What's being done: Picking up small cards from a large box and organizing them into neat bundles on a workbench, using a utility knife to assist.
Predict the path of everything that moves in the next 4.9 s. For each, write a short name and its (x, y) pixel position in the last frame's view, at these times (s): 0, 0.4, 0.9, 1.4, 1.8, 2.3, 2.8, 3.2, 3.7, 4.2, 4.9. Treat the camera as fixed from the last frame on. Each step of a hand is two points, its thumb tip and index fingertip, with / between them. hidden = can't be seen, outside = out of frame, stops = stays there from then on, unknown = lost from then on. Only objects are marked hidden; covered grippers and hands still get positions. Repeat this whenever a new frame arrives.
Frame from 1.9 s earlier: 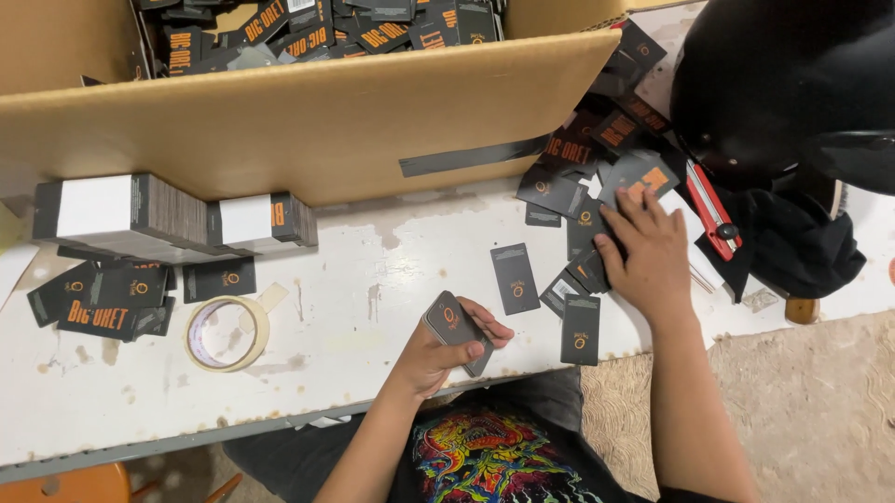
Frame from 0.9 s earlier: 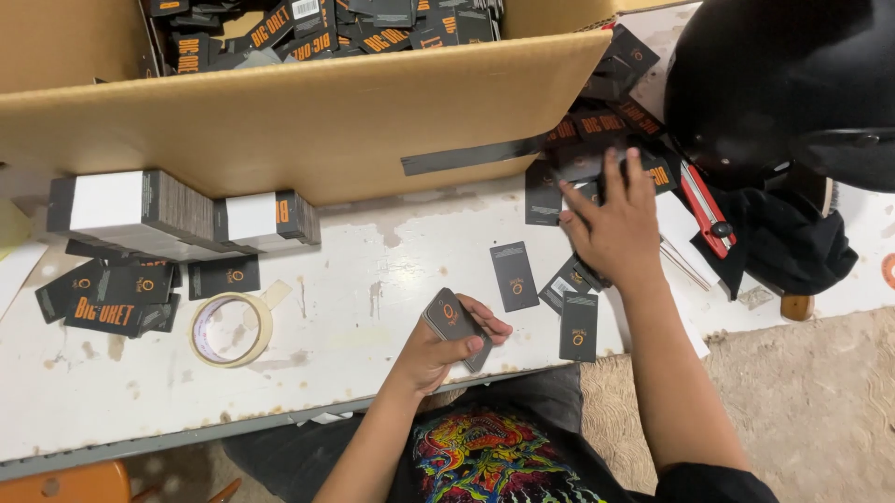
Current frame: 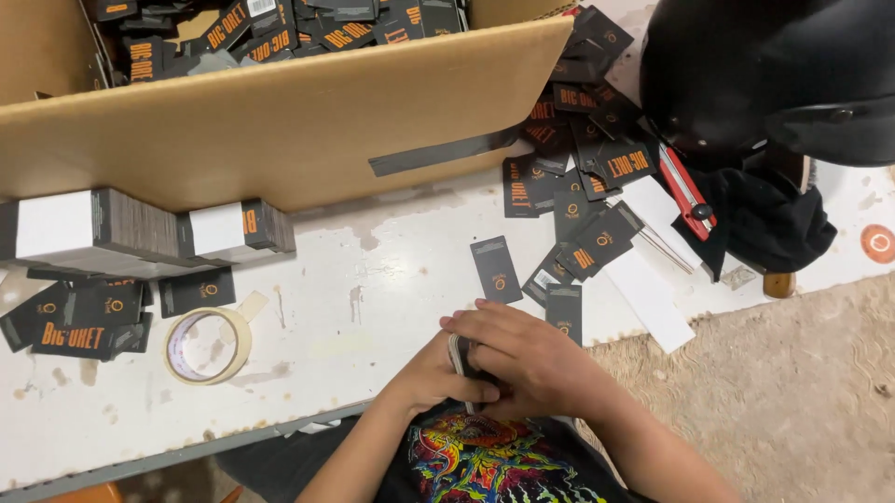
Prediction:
stack of black rounded-corner cards: (464, 370) (646, 301) (662, 289) (654, 295) stops
bunch of black and orange cards: (594, 245) (594, 245) (594, 245) (587, 261) (614, 238) (455, 247) (422, 222) (438, 218) (430, 229) (434, 235) (440, 241)
left hand: (498, 392)/(510, 344) (513, 361)/(516, 325) (489, 344)/(493, 322) (481, 338)/(486, 319) (482, 334)/(486, 309) (436, 233)/(459, 235) (427, 219)/(416, 209) (366, 199)/(403, 198) (370, 213)/(404, 198) (376, 207)/(423, 201) (388, 220)/(412, 187)
right hand: (481, 398)/(479, 366) (631, 343)/(646, 304) (644, 328)/(670, 290) (603, 281)/(592, 242) (609, 249)/(619, 223) (453, 249)/(460, 244) (433, 219)/(436, 207) (447, 204)/(446, 193) (445, 221)/(446, 206) (456, 214)/(452, 205) (433, 224)/(432, 215)

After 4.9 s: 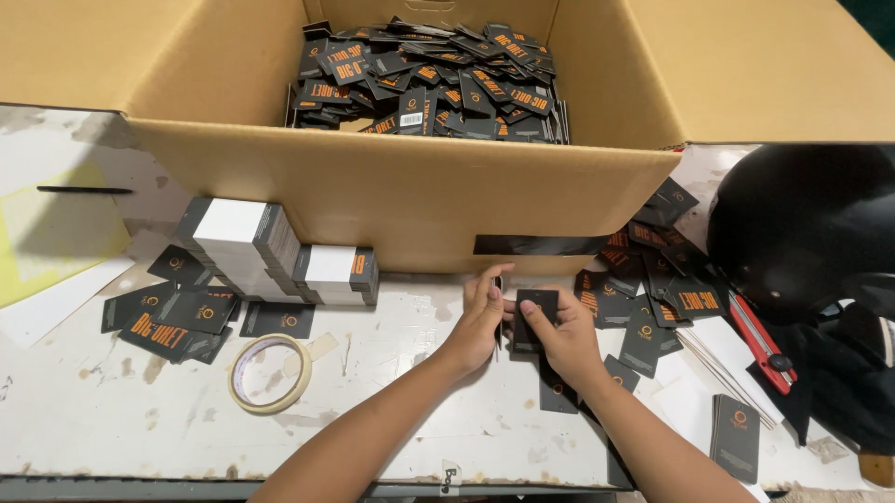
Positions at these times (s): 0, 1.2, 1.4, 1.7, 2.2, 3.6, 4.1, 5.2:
bunch of black and orange cards: (526, 320) (484, 319) (481, 308) (483, 305) (502, 303) (484, 310) (491, 299) (487, 306)
black card with orange logo: (557, 386) (557, 386) (558, 370) (549, 332) (526, 306) hidden hidden hidden
black card with orange lettering: (587, 295) (587, 295) (587, 295) (587, 295) (587, 295) (537, 302) (523, 344) hidden
left hand: (491, 284)/(510, 267) (487, 270)/(507, 282) (465, 264)/(498, 275) (469, 274)/(501, 262) (525, 308)/(526, 296) (460, 273)/(499, 281) (499, 319)/(517, 289) (518, 339)/(514, 293)
right hand: (523, 303)/(522, 296) (553, 403)/(538, 335) (549, 390)/(538, 336) (556, 297)/(557, 294) (511, 326)/(531, 326) (550, 316)/(553, 294) (505, 344)/(507, 333) (525, 328)/(543, 300)

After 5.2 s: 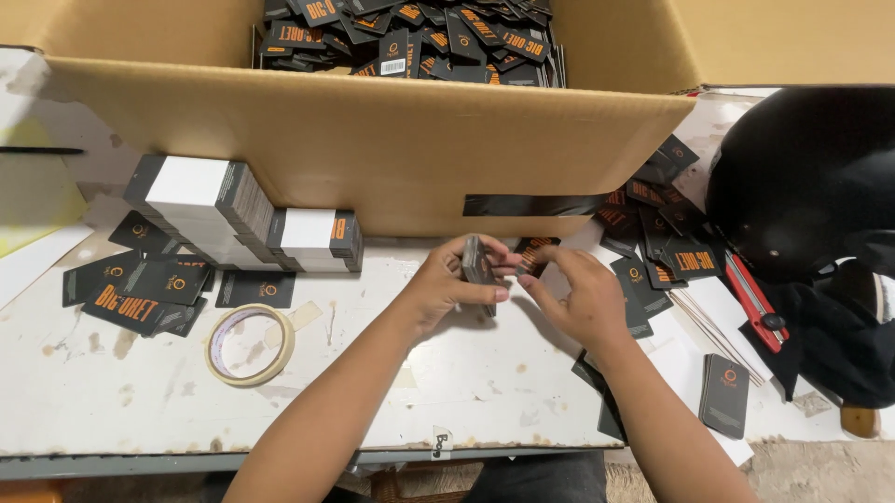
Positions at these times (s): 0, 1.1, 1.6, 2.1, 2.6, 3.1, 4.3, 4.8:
bunch of black and orange cards: (478, 271) (502, 274) (502, 284) (511, 301) (499, 285) (506, 310) (502, 303) (516, 367)
black card with orange logo: (610, 416) (610, 416) (610, 416) (610, 416) (620, 397) (590, 322) hidden hidden
black card with barcode sticker: (586, 369) (586, 369) (586, 369) (586, 369) (586, 369) (586, 369) (541, 391) (536, 401)
left hand: (511, 306)/(507, 258) (525, 308)/(508, 253) (524, 316)/(517, 265) (527, 326)/(526, 288) (525, 320)/(520, 279) (526, 348)/(539, 295) (512, 322)/(522, 308) (523, 376)/(533, 377)
right hand: (518, 294)/(538, 264) (530, 274)/(539, 263) (507, 304)/(515, 283) (774, 182)/(688, 227) (615, 412)/(630, 356) (615, 321)/(615, 314) (547, 407)/(538, 385) (743, 322)/(770, 290)

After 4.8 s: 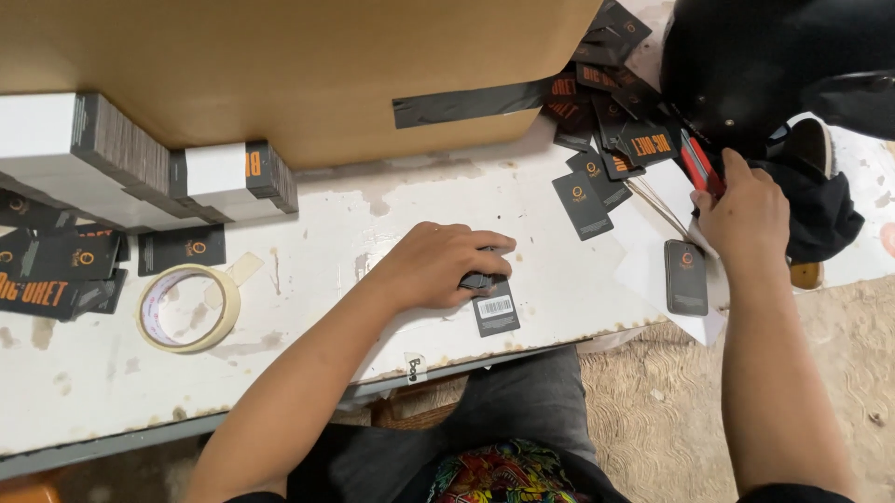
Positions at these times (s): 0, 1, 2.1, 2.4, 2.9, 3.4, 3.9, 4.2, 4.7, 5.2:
black card with barcode sticker: (494, 305) (476, 284) stops
red utility knife: (701, 168) (549, 348) (550, 345) (550, 345) (551, 345) (557, 348) (552, 342) stops
right hand: (700, 196)/(726, 158) (576, 381)/(558, 324) (575, 372)/(562, 324) (577, 372)/(562, 325) (578, 372)/(562, 325) (584, 370)/(567, 324) (580, 371)/(563, 325) (580, 370)/(565, 325) (579, 373)/(567, 328) (571, 374)/(560, 328)

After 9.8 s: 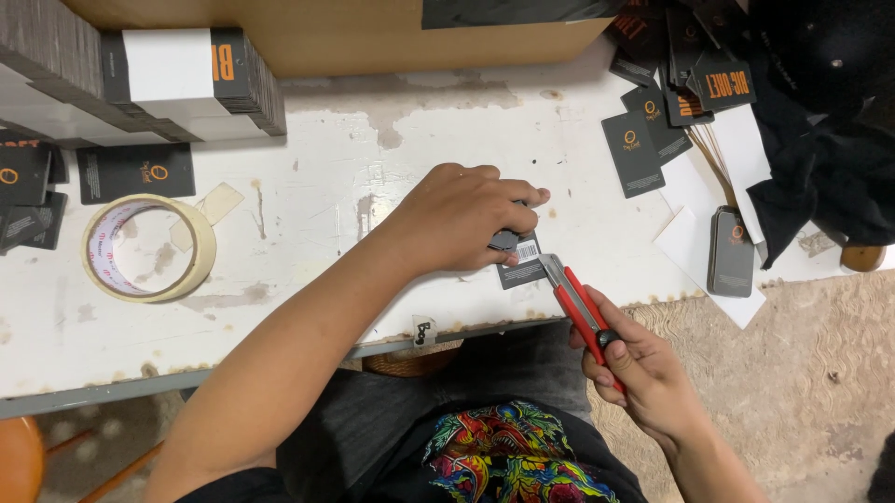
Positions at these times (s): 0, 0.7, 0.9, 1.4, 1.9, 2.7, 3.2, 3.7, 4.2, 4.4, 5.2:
bunch of black and orange cards: (505, 238) (508, 232) (510, 227) (481, 217) (479, 215) (479, 217) (478, 215) (478, 218) (486, 211) stops
black card with barcode sticker: (520, 256) (521, 257) (523, 255) (493, 242) (479, 248) (483, 248) (479, 249) (477, 254) (485, 248) stops
red utility knife: (583, 316) (577, 295) (614, 271) (621, 182) stops
left hand: (515, 263)/(500, 248) (515, 263)/(521, 232) (517, 268)/(505, 224) (476, 243)/(491, 231) (472, 240)/(486, 227) (471, 239)/(486, 227) (475, 242)/(488, 225) (473, 243)/(489, 222) (475, 239)/(483, 213) (477, 237)/(483, 213) (478, 236)/(488, 208)
right hand: (610, 344)/(589, 291) (597, 336)/(597, 284) (629, 302)/(634, 263) (544, 244)/(543, 229) (495, 259)/(485, 255) (512, 234)/(507, 239) (493, 262)/(493, 256) (494, 251)/(490, 250) (505, 231)/(508, 246) (506, 228)/(511, 243) (501, 240)/(504, 237)

